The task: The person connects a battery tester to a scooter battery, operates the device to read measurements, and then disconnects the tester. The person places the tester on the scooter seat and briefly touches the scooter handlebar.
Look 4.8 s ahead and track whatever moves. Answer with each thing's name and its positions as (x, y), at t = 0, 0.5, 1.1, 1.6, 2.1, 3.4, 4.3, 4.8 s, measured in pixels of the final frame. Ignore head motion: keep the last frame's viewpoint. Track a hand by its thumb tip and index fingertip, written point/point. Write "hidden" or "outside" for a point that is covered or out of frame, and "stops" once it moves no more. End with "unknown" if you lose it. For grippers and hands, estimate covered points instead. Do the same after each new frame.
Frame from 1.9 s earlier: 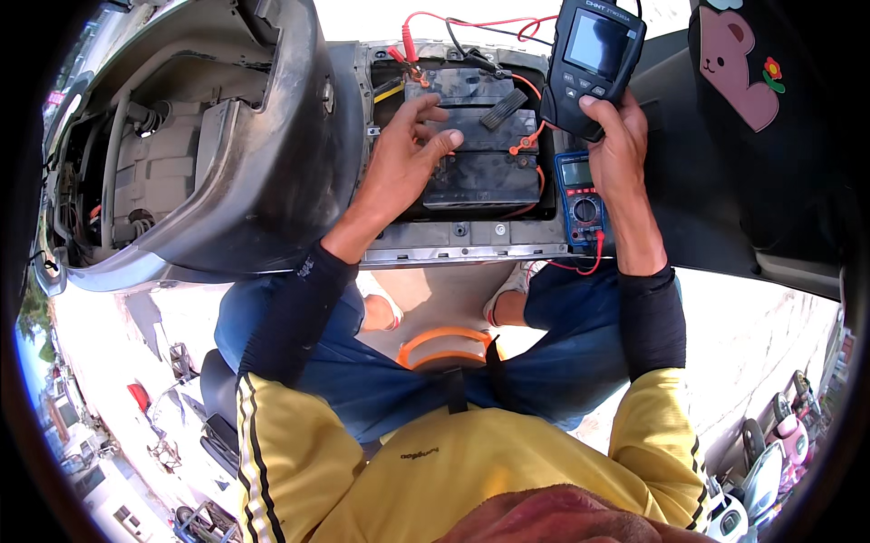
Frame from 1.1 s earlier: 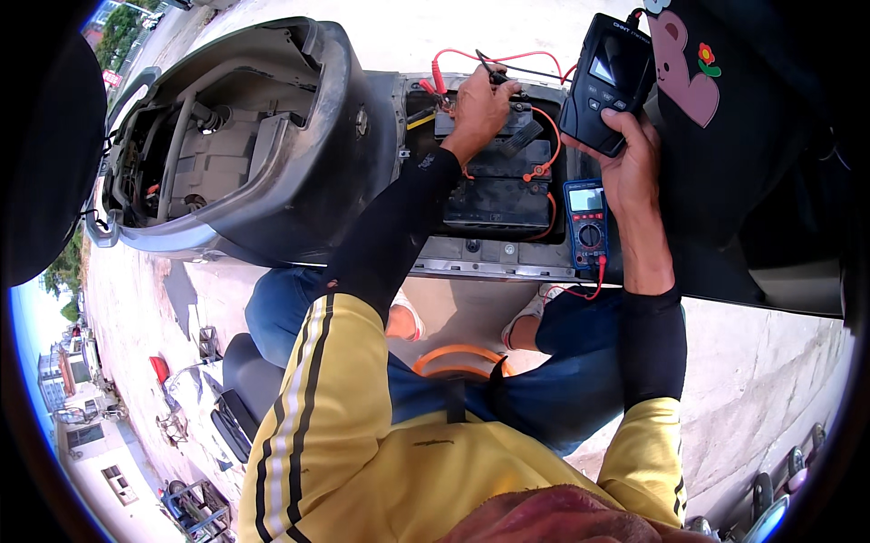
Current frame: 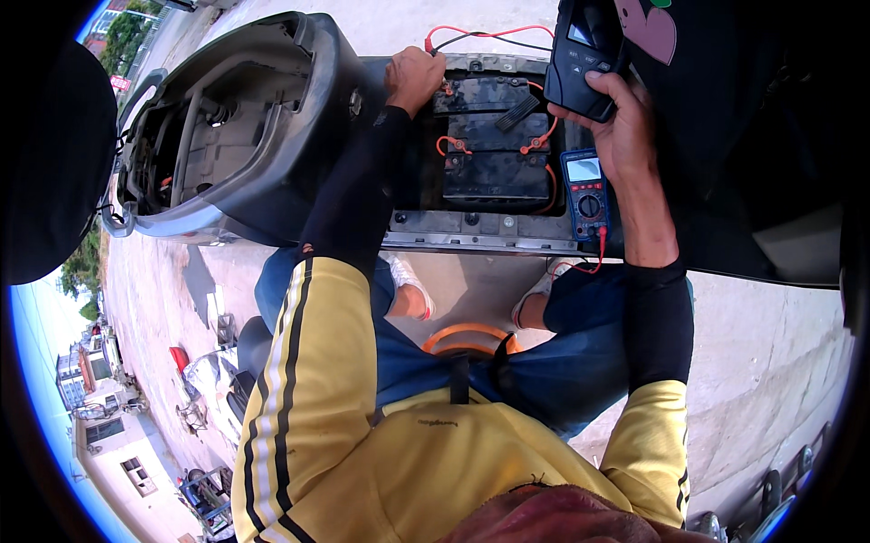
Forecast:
black handheld battery tester: (589, 52) (592, 51) (591, 64) (593, 66) (594, 72) (601, 102) (595, 86) (576, 64)
red alligator clamp: (431, 54) (472, 84) (495, 125) (502, 122) (501, 111) (530, 103) (540, 112) (536, 140)
black alligator clamp: hidden (452, 97) (470, 121) (469, 133) (472, 121) hidden (513, 104) (458, 141)
left hand: (439, 55)/(423, 65) (466, 68)/(483, 69) (504, 136)/(504, 115) (498, 123)/(508, 108) (503, 111)/(502, 110) (539, 115)/(513, 108) (543, 119)/(520, 111) (468, 138)/(473, 142)
right hand: (592, 77)/(582, 63) (598, 73)/(582, 58) (597, 74)/(581, 57) (603, 78)/(587, 59) (607, 70)/(598, 60) (631, 72)/(617, 53) (624, 75)/(603, 59) (591, 94)/(575, 72)

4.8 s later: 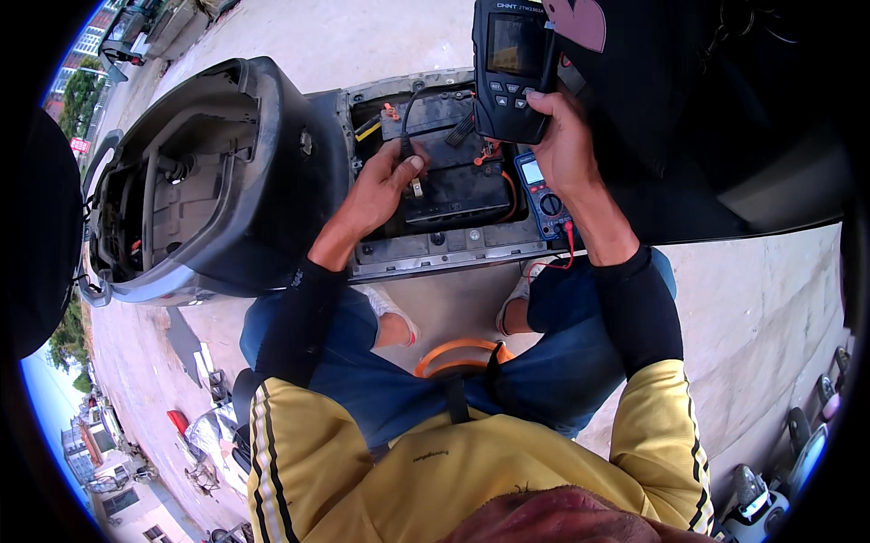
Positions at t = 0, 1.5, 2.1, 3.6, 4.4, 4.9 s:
black handheld battery tester: (514, 68) (511, 91) (502, 103) (501, 104) (509, 104) (509, 90)
black alligator clamp: (411, 166) (391, 144) (405, 142) (417, 149) stops
left hand: (421, 160)/(426, 164) (391, 148)/(394, 126) (409, 149)/(411, 125) (422, 158)/(426, 130) (417, 160)/(421, 134) (423, 184)/(420, 167)
right hand: (533, 95)/(515, 75) (537, 106)/(517, 92) (524, 103)/(495, 82) (527, 93)/(496, 87) (539, 90)/(508, 90) (536, 94)/(508, 85)

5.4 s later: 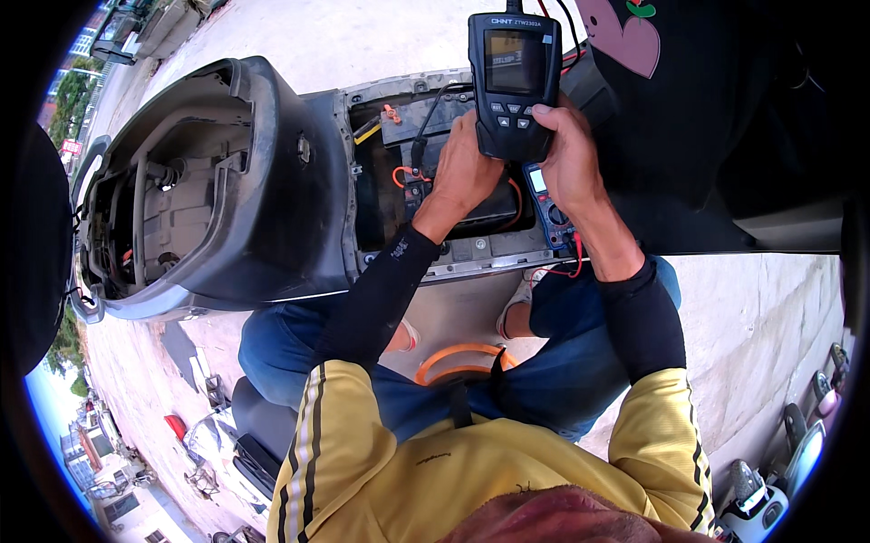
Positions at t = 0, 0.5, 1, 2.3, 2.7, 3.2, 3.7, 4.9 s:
black handheld battery tester: (515, 84) (524, 80) (521, 83) (525, 81) (504, 97) (484, 131) (475, 149) (466, 159)
left hand: (500, 149)/(493, 119) (505, 149)/(500, 125) (503, 149)/(496, 126) (487, 146)/(485, 121) (433, 187)/(432, 148) (376, 191)/(377, 128) (356, 192)/(392, 131) unknown
right hand: (538, 106)/(518, 89) (548, 101)/(526, 87) (546, 102)/(526, 87) (546, 104)/(528, 88) (527, 119)/(503, 98) (505, 156)/(490, 126) (492, 174)/(479, 140) (480, 183)/(472, 149)

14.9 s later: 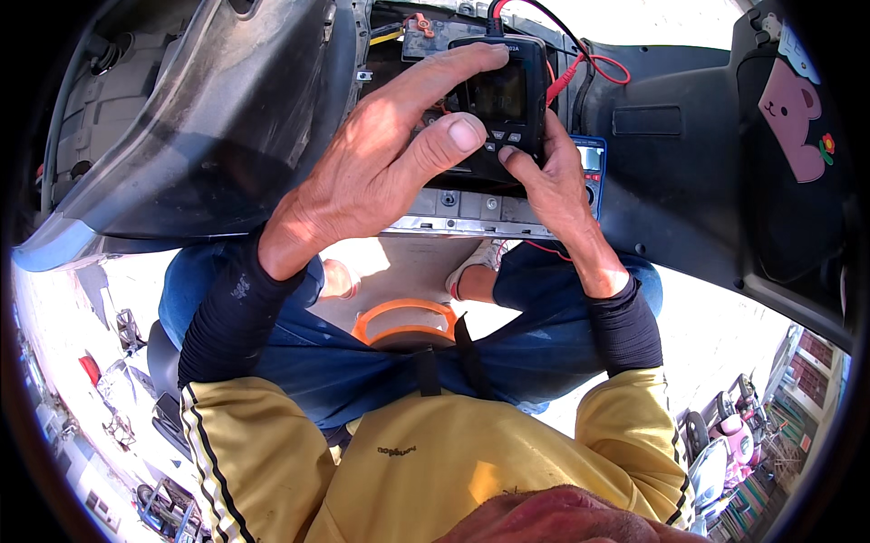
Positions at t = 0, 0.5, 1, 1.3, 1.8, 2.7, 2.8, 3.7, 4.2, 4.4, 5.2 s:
black handheld battery tester: (498, 106) (499, 106) (502, 104) (503, 103) (504, 103) (503, 102) (503, 102) (626, 74) (644, 88) (652, 93) (652, 104)
red alligator clamp: hidden hidden hidden hidden hidden hidden hidden (538, 92) (538, 92) (538, 92) (528, 107)
black alligator clamp: hidden hidden hidden hidden hidden hidden hidden (454, 72) (446, 72) (435, 60) hidden
left hand: (482, 131)/(498, 59) (477, 124)/(492, 56) (475, 120)/(488, 54) (475, 120)/(490, 55) (478, 120)/(489, 54) (473, 122)/(487, 55) (473, 122)/(487, 56) (481, 88)/(460, 39) (461, 88)/(467, 67) (455, 70)/(458, 55) (545, 89)/(511, 75)
right hand: (505, 152)/(507, 102) (506, 152)/(506, 106) (507, 149)/(510, 106) (508, 147)/(512, 106) (508, 148)/(510, 106) (510, 148)/(512, 104) (510, 148)/(513, 104) (617, 109)/(611, 76) (663, 105)/(644, 74) (666, 108)/(649, 75) (672, 105)/(666, 83)

